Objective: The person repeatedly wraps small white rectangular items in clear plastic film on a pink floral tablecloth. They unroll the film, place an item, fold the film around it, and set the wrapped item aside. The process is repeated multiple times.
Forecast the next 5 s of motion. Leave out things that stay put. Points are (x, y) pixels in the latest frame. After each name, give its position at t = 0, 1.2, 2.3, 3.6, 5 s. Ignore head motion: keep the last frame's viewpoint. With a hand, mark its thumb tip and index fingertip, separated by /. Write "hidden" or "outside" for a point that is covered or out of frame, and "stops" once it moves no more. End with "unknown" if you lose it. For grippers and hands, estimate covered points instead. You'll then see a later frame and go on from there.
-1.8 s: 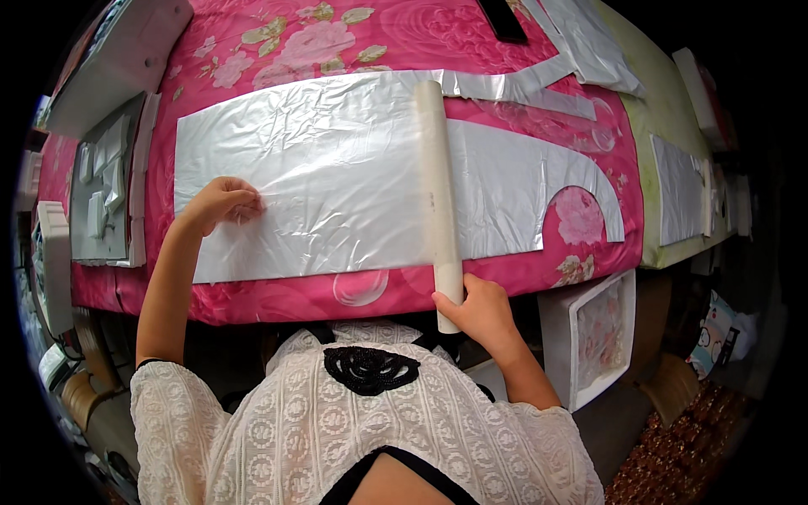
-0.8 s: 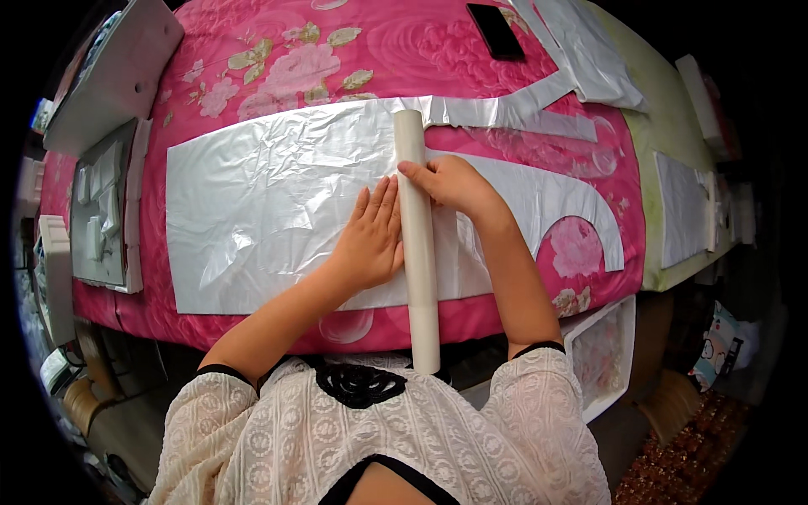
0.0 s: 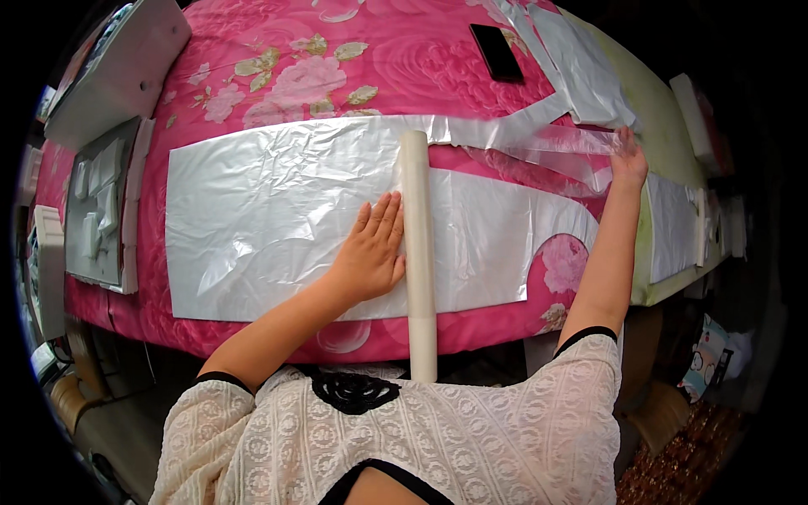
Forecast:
cream rolling tube: (419, 252) (440, 245) (281, 250) (250, 251) (287, 307)
thin translucent plastic apron: (341, 212) (299, 221) (219, 252) (195, 251) (303, 239)
right hand: (638, 139)/(627, 125) (423, 273)/(414, 233) (217, 303)/(191, 267) (181, 236)/(196, 208) (335, 146)/(343, 150)

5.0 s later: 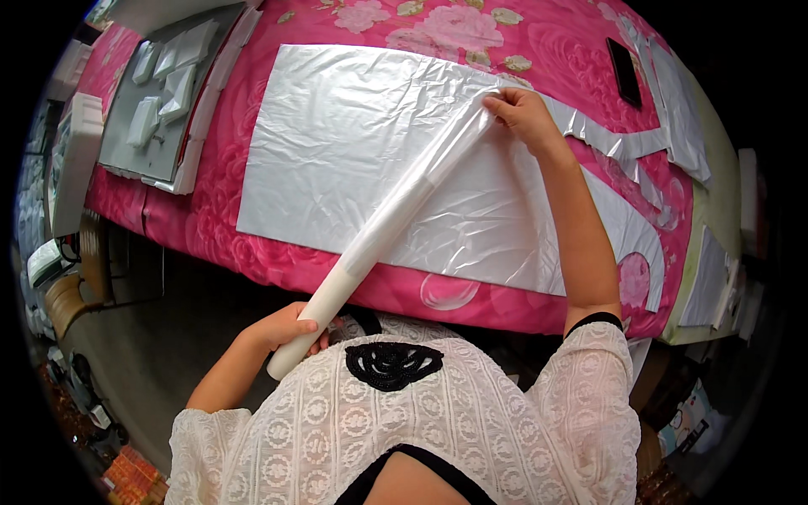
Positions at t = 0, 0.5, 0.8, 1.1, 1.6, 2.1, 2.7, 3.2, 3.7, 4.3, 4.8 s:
cream rolling tube: (370, 246) (421, 281) (431, 195) (431, 195) (492, 172) (445, 222) (446, 94) stops
thin translucent plastic apron: (423, 181) (451, 172) (447, 162) (450, 163) (445, 180) (445, 180) (432, 193) (430, 251) (439, 185) (443, 163) (444, 179)
left hand: (313, 328)/(337, 324) (327, 307)/(338, 272) (410, 266)/(434, 224) (418, 308)/(435, 240) (424, 313)/(440, 249) (427, 321)/(439, 261) (401, 309)/(417, 290) (404, 284)/(423, 242) (405, 212)/(414, 180) (434, 249)/(433, 189) (416, 219)/(420, 206)
right hand: (482, 101)/(485, 108) (512, 91)/(511, 95) (482, 92)/(483, 97) (495, 83)/(496, 85) (507, 196)/(513, 164) (472, 234)/(458, 204) (465, 164)/(446, 134) (439, 243)/(427, 222) (454, 206)/(451, 208) (457, 198)/(468, 168) (467, 199)/(444, 167)

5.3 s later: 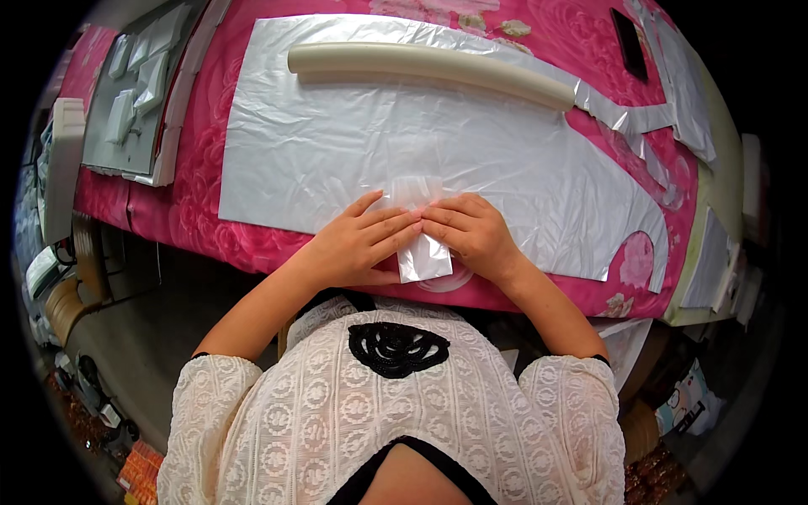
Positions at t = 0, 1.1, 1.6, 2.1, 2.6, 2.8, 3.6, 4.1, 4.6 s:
cream rolling tube: (436, 64) (436, 64) (436, 64) (436, 64) (436, 64) (436, 64) (424, 65) (463, 150) (540, 196)
thin translucent plastic apron: (420, 230) (412, 173) (426, 173) (403, 174) (325, 250) (296, 282) outside stops
thin translucent plastic apron: (417, 139) (417, 139) (417, 139) (417, 139) (417, 139) (417, 139) (417, 139) (417, 139) (529, 171)
left hand: (398, 273)/(418, 228) (395, 186)/(374, 128) (447, 227)/(418, 143) (402, 232)/(389, 171) (315, 294)/(321, 288) (301, 289)/(300, 273) (302, 250)/(301, 221) (452, 236)/(465, 167) (516, 283)/(544, 234)
right hand: (437, 236)/(425, 222) (431, 174)/(445, 193) (431, 175)/(445, 194) (407, 184)/(410, 143) (296, 295)/(278, 257) (318, 269)/(313, 258) (447, 51)/(453, 30) (487, 237)/(498, 195) (653, 244)/(657, 237)

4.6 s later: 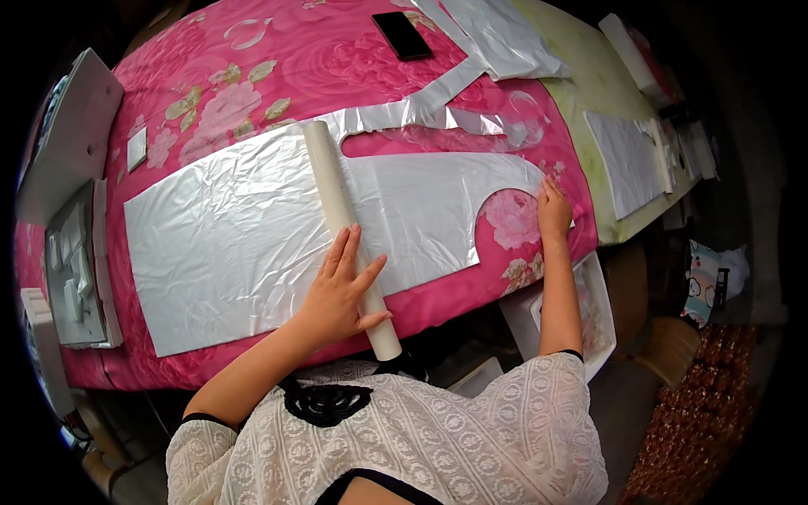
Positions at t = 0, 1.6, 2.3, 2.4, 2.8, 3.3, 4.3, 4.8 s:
cream rolling tube: (347, 234) (353, 240) (343, 238) (343, 238) (343, 238) (343, 238) (331, 240) (205, 284)
thin translucent plastic apron: (372, 208) (317, 236) (288, 232) (287, 233) (290, 236) (286, 226) (276, 229) (252, 235)
left hand: (386, 314)/(383, 260) (257, 254)/(263, 218) (335, 257)/(324, 212) (335, 259)/(323, 213) unknown
right hand: (541, 188)/(544, 178) (373, 341)/(396, 327) (323, 144)/(328, 159) (338, 122)/(331, 133) (522, 84)/(511, 76) (255, 115)/(238, 95) (338, 278)/(316, 239) (233, 281)/(207, 260)

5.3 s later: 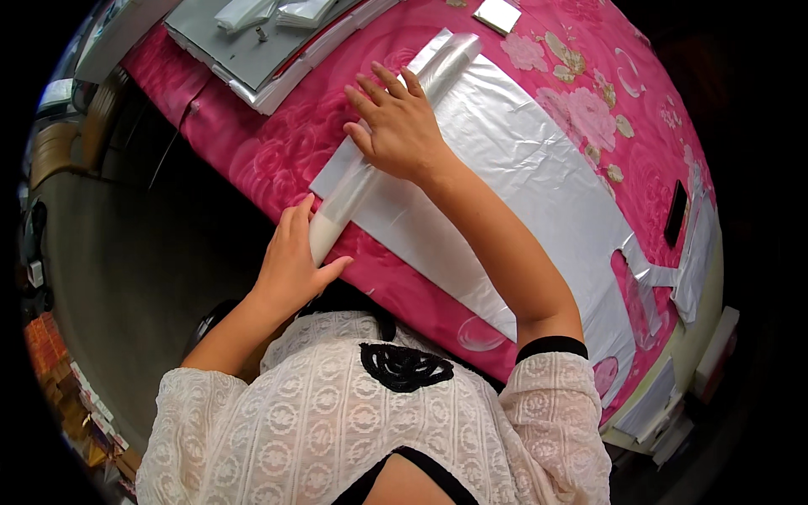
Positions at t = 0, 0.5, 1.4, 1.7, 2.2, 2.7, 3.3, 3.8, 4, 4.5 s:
cream rolling tube: (375, 149) (457, 180) (523, 248) (527, 253) (484, 245) (425, 242) (436, 254) (432, 259) (417, 266) (443, 305)
thin translucent plastic apron: (391, 126) (467, 156) (515, 213) (518, 215) (481, 211) (434, 209) (438, 225) (442, 224) (477, 210) (497, 209)
left hand: (342, 255)/(316, 200) (399, 293)/(396, 250) (434, 323)/(459, 306) (436, 312)/(466, 309) (424, 287)/(425, 276) (342, 264)/(384, 300) (361, 292)/(388, 305) (356, 301)/(380, 302) (332, 317)/(354, 310) (331, 310)/(355, 280)
right hand: (354, 128)/(358, 84) (481, 111)/(487, 97) (550, 182)/(542, 163) (548, 189)/(542, 169) (533, 176)/(532, 169) (542, 163)/(532, 160) (525, 179)/(523, 186) (543, 176)/(541, 181) (577, 173)/(572, 176) (593, 172)/(588, 172)

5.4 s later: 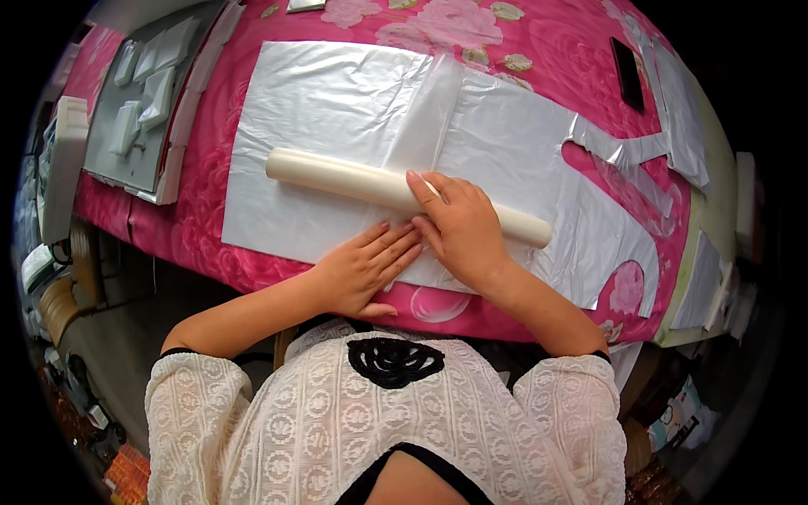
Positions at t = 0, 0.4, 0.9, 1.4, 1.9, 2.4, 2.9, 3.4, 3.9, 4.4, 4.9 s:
cream rolling tube: (409, 193) (556, 152) (417, 125) (423, 106) stops
thin translucent plastic apron: (417, 154) (417, 154) (417, 154) (404, 195) (400, 246) (406, 183) (415, 160) (417, 200) (406, 202) (413, 181) (416, 185)
left hand: (399, 312)/(416, 243) (400, 308)/(412, 235) (412, 325)/(420, 264) (389, 314)/(397, 292) (377, 269)/(392, 223) (383, 211)/(382, 165) (403, 245)/(408, 189) (395, 237)/(397, 220) (384, 233)/(381, 188) (408, 208)/(400, 151) (437, 236)/(404, 149)
right hand: (426, 211)/(422, 166) (549, 173)/(561, 142) (440, 139)/(422, 106) (438, 234)/(403, 210) (416, 236)/(400, 217) (431, 203)/(429, 203) (433, 192)/(430, 154) (442, 202)/(423, 184) (429, 214)/(426, 208) (421, 184)/(433, 205) (429, 210)/(446, 203)

